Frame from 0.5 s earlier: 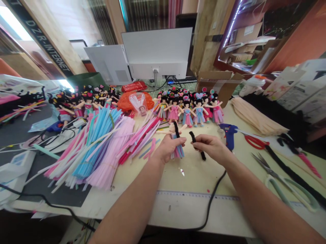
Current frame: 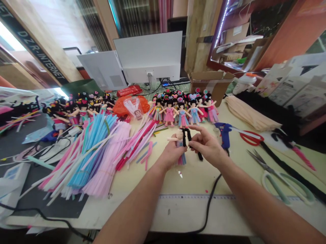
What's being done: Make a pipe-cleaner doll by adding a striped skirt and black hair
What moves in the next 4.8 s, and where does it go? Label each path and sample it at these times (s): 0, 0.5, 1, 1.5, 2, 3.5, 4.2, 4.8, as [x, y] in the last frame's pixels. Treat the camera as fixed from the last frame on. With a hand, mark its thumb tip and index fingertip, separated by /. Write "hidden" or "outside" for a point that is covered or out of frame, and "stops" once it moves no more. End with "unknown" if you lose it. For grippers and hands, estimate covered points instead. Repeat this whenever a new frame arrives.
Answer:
pipe-cleaner doll with striped skirt: [181, 149] [183, 149] [182, 149] [183, 150] [183, 150] [186, 157] stops
black pipe-cleaner hair piece: [189, 136] [188, 137] [188, 137] [188, 138] [188, 139] [191, 140] stops
left hand: [188, 149]/[186, 139] [190, 149]/[188, 139] [188, 148]/[187, 141] [190, 149]/[189, 139] [190, 151]/[190, 141] [199, 153]/[195, 148] [197, 154]/[193, 148] [196, 152]/[191, 148]
right hand: [189, 143]/[187, 129] [189, 143]/[185, 130] [187, 144]/[184, 132] [188, 143]/[184, 133] [190, 142]/[185, 133] [189, 143]/[188, 138] [192, 140]/[189, 136] [190, 141]/[187, 138]

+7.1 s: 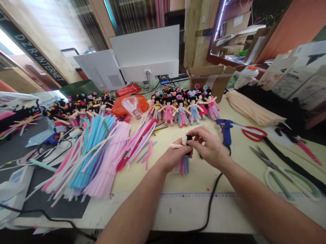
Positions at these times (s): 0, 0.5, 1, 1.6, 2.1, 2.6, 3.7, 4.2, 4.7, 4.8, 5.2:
left hand: [193, 147]/[191, 148] [192, 145]/[191, 146] [193, 149]/[191, 148] [190, 147]/[188, 147] [192, 145]/[190, 147] [198, 154]/[193, 143] [196, 156]/[196, 147] [197, 152]/[194, 145] [196, 150]/[195, 147] [195, 151]/[195, 147] [198, 152]/[194, 148]
right hand: [190, 141]/[187, 138] [192, 136]/[186, 131] [191, 139]/[186, 137] [191, 139]/[185, 135] [190, 140]/[186, 138] [190, 145]/[186, 138] [189, 142]/[185, 138] [189, 141]/[186, 139] [187, 141]/[187, 139] stops

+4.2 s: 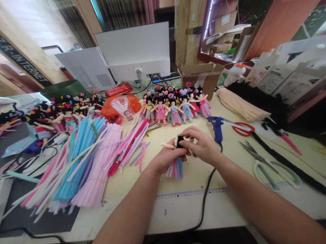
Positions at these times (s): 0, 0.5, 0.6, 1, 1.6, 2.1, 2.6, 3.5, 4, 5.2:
pipe-cleaner doll with striped skirt: [176, 159] [176, 160] [175, 160] [176, 161] [173, 153] [171, 151] [167, 151] [166, 146] [169, 149] [168, 155]
black pipe-cleaner hair piece: [180, 141] [181, 140] [180, 140] [181, 140] [173, 137] [171, 135] [166, 134] [164, 131] [170, 133] [173, 137]
blue hot glue gun: [216, 124] [216, 124] [216, 124] [216, 124] [216, 124] [216, 124] [224, 126] [205, 120] [206, 129] [206, 132]
long translucent glue stick: [236, 124] [236, 124] [236, 124] [236, 124] hidden hidden hidden [251, 123] [255, 118] [255, 117]
left hand: [189, 152]/[187, 144] [188, 150]/[187, 147] [188, 150]/[187, 147] [190, 152]/[187, 148] [181, 145]/[177, 138] [180, 142]/[175, 139] [176, 141]/[173, 137] [171, 135]/[171, 134] [177, 142]/[175, 141] [177, 146]/[177, 147]
right hand: [181, 141]/[178, 139] [180, 141]/[180, 139] [179, 141]/[180, 139] [180, 141]/[181, 140] [244, 107]/[231, 112] [255, 108]/[252, 117] [220, 132]/[232, 128] [195, 129]/[195, 127] [199, 134]/[200, 141] [199, 136]/[205, 143]

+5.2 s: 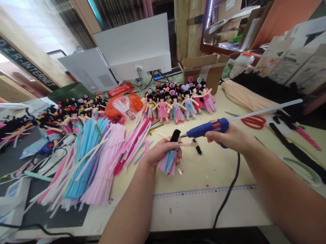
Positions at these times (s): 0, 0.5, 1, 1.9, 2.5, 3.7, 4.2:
pipe-cleaner doll with striped skirt: [170, 154] [170, 154] [170, 154] [170, 154] [171, 145] [163, 147] [163, 147]
black pipe-cleaner hair piece: [175, 136] [175, 136] [175, 136] [175, 136] [170, 132] [167, 136] [167, 136]
blue hot glue gun: [210, 129] [210, 129] [210, 128] [212, 126] [214, 121] [191, 131] [183, 127]
long translucent glue stick: [266, 111] [265, 111] [265, 110] [266, 109] [274, 115] [244, 148] [232, 139]
left hand: [180, 145]/[180, 145] [180, 146]/[180, 145] [179, 146]/[180, 146] [179, 146]/[179, 146] [177, 139]/[176, 137] [206, 149]/[196, 132] [194, 143]/[185, 130]
right hand: [203, 134]/[209, 141] [203, 134]/[210, 140] [203, 133]/[211, 140] [202, 133]/[209, 137] [205, 123]/[206, 130] [187, 137]/[184, 136] [200, 130]/[204, 135]

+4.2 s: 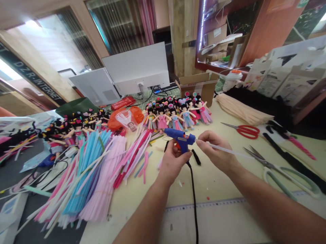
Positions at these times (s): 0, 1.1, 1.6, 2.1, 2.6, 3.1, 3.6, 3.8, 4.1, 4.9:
blue hot glue gun: [181, 138] [181, 140] [181, 140] [182, 141] [182, 141] [182, 142] [182, 141] [182, 141] [188, 143] [199, 139]
long translucent glue stick: [226, 150] [224, 148] [224, 147] [224, 146] [224, 146] [224, 146] [224, 146] [224, 145] [230, 155] [240, 128]
left hand: [193, 153]/[183, 141] [193, 156]/[183, 143] [193, 158]/[184, 142] [194, 158]/[184, 143] [194, 159]/[184, 144] [194, 159]/[184, 142] [194, 159]/[184, 142] [194, 159]/[184, 141] [199, 163]/[190, 147] [169, 152]/[165, 151]
right hand: [197, 141]/[201, 145] [195, 141]/[200, 148] [198, 142]/[202, 149] [199, 141]/[201, 149] [199, 141]/[201, 149] [199, 141]/[201, 149] [199, 141]/[201, 149] [199, 140]/[201, 148] [183, 154]/[183, 150] [195, 140]/[195, 148]

